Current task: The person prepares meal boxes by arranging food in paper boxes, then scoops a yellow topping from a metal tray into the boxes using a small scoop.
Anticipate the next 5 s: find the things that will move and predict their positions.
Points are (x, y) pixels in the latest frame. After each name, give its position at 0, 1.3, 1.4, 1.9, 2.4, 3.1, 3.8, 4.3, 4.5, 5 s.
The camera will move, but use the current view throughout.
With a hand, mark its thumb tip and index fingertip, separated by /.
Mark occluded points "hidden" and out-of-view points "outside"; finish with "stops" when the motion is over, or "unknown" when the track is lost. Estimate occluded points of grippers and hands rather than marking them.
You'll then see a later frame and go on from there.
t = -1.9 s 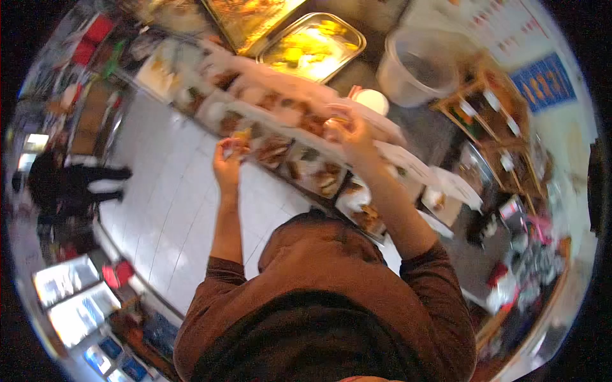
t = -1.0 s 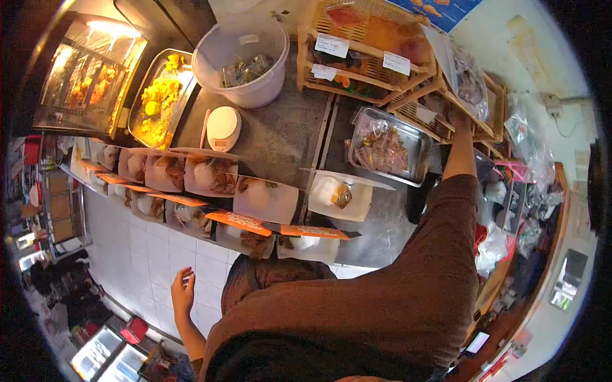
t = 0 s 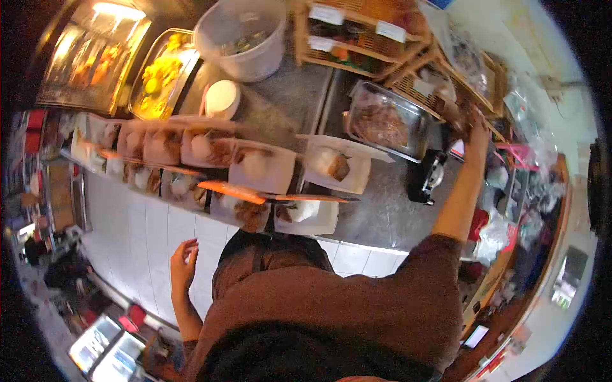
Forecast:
small red-brown sauce packet: (459, 122) (381, 182) (382, 194) (155, 175) (109, 177) (95, 159) (88, 130) (91, 134) (91, 134) hidden
small red-brown sauce packet: (459, 122) (376, 185) (374, 197) (110, 184) (81, 188) (71, 177) (68, 169) (76, 158) hidden hidden
left hand: (196, 248)/(196, 241) (188, 228)/(198, 220) (166, 223)/(175, 215) (108, 191)/(111, 186) (92, 209)/(94, 199) (74, 182)/(76, 169) (66, 173)/(67, 171) (79, 159)/(77, 154) (77, 160)/(74, 153) (77, 151)/(77, 146)
right hand: (479, 112)/(473, 106) (375, 179)/(378, 175) (382, 189)/(384, 190) (111, 166)/(117, 163) (79, 175)/(80, 171) (67, 154)/(70, 159) (68, 136)/(71, 129) (109, 111)/(112, 110) (128, 101)/(131, 98) (141, 94)/(142, 92)

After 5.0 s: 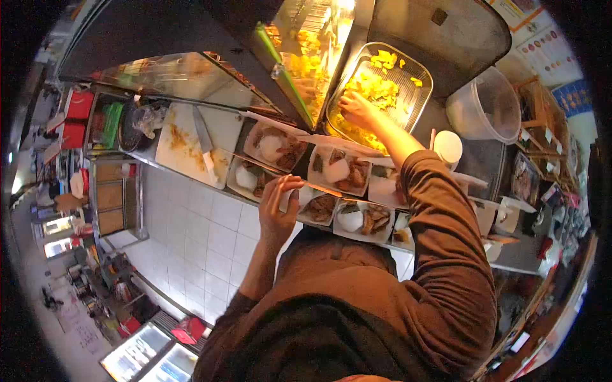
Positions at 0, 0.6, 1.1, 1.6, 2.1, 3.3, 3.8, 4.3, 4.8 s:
small yellow-green scoop: (350, 98) (380, 125) (398, 82) (390, 99) (362, 130) (294, 151) (377, 95) (365, 97) (346, 116)
left hand: (295, 191)/(297, 183) (345, 155)/(351, 137) (354, 156)/(346, 139) (349, 120)/(345, 132) (339, 122)/(336, 134) (272, 193)/(273, 180) (340, 122)/(341, 118) (332, 106)/(351, 107) (331, 114)/(347, 116)
right hand: (353, 116)/(351, 112) (393, 124)/(397, 123) (398, 102)/(400, 103) (387, 126)/(388, 121) (371, 140)/(375, 143) (308, 166)/(314, 168) (382, 115)/(383, 114) (359, 119)/(359, 121) (356, 136)/(358, 135)

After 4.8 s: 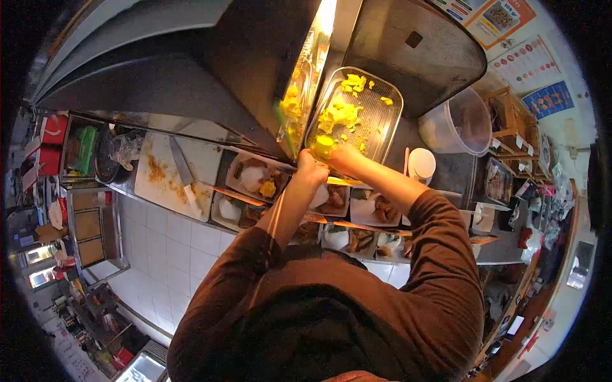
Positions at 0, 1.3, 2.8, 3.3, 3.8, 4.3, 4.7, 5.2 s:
left hand: (311, 146)/(325, 145) (326, 154)/(327, 144) (309, 158)/(316, 157) (306, 157)/(310, 159) (308, 158)/(313, 155) (309, 157)/(317, 156) (309, 156)/(311, 155) (310, 155)/(317, 154)
right hand: (335, 164)/(337, 164) (336, 154)/(339, 151) (323, 171)/(329, 168) (338, 144)/(338, 146) (335, 154)/(334, 159) (340, 147)/(339, 153) (333, 166)/(335, 165) (340, 149)/(338, 157)

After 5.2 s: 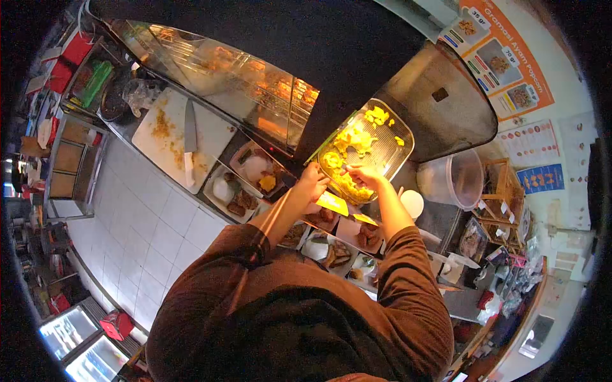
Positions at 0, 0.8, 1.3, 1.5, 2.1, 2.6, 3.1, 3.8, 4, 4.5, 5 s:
small yellow-green scoop: (331, 160) (240, 205) (266, 208) (354, 155) (348, 140) (348, 151) (353, 152) (331, 162) (331, 162) (334, 161) (338, 150)
left hand: (320, 164)/(326, 165) (219, 212)/(226, 214) (214, 206)/(212, 198) (263, 200)/(267, 187) (335, 157)/(346, 161) (331, 154)/(336, 170) (326, 158)/(330, 172) (323, 161)/(332, 168) (326, 160)/(333, 170) (327, 153)/(340, 162) (322, 154)/(330, 159)
right hand: (348, 168)/(343, 174) (254, 226)/(255, 222) (300, 213)/(291, 218) (366, 174)/(361, 174) (343, 168)/(346, 158) (337, 175)/(337, 174) (354, 175)/(355, 171) (335, 182)/(337, 179) (340, 177)/(339, 176) (350, 172)/(343, 175) (343, 166)/(344, 168)

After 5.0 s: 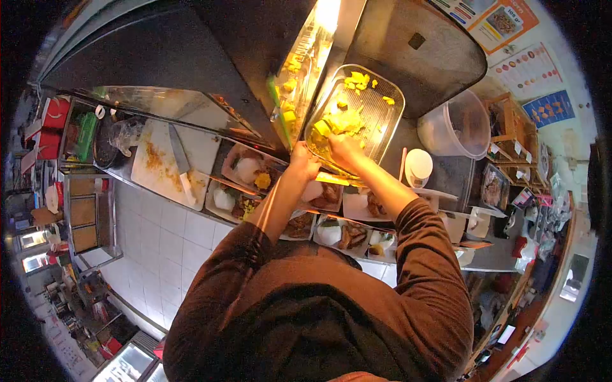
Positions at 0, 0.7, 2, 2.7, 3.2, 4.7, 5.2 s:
small yellow-green scoop: (321, 129) (319, 143) (351, 138) (340, 124) (319, 144) (354, 139) (354, 120)
left hand: (305, 138)/(317, 141) (308, 138)/(321, 134) (317, 154)/(318, 141) (312, 133)/(331, 135) (302, 137)/(317, 150) (336, 157)/(335, 148) (330, 157)/(327, 157)
right hand: (330, 144)/(334, 145) (337, 147)/(332, 152) (372, 151)/(368, 155) (342, 152)/(344, 148) (331, 162)/(335, 161) (375, 149)/(374, 155) (352, 152)/(352, 136)

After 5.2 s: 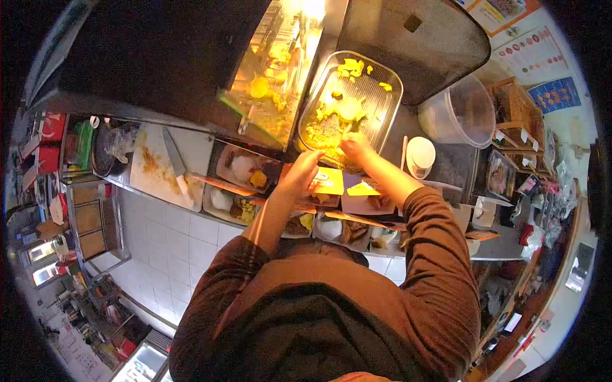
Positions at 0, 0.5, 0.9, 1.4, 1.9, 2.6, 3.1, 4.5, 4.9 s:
small yellow-green scoop: (349, 110) (347, 110) (342, 146) (349, 144) (389, 189) (380, 120) (363, 119) (359, 228) (379, 200)
left hand: (324, 152)/(322, 151) (317, 145)/(321, 149) (314, 145)/(316, 150) (314, 147)/(314, 141) (297, 211)/(294, 212) (326, 158)/(325, 151) (316, 132)/(316, 145) (297, 218)/(303, 205) (325, 180)/(328, 162)
right hand: (349, 144)/(349, 127) (344, 143)/(345, 125) (358, 165)/(355, 157) (371, 148)/(372, 157) (403, 205)/(403, 207) (395, 138)/(394, 137) (362, 150)/(361, 137) (370, 252)/(367, 240) (389, 231)/(388, 220)

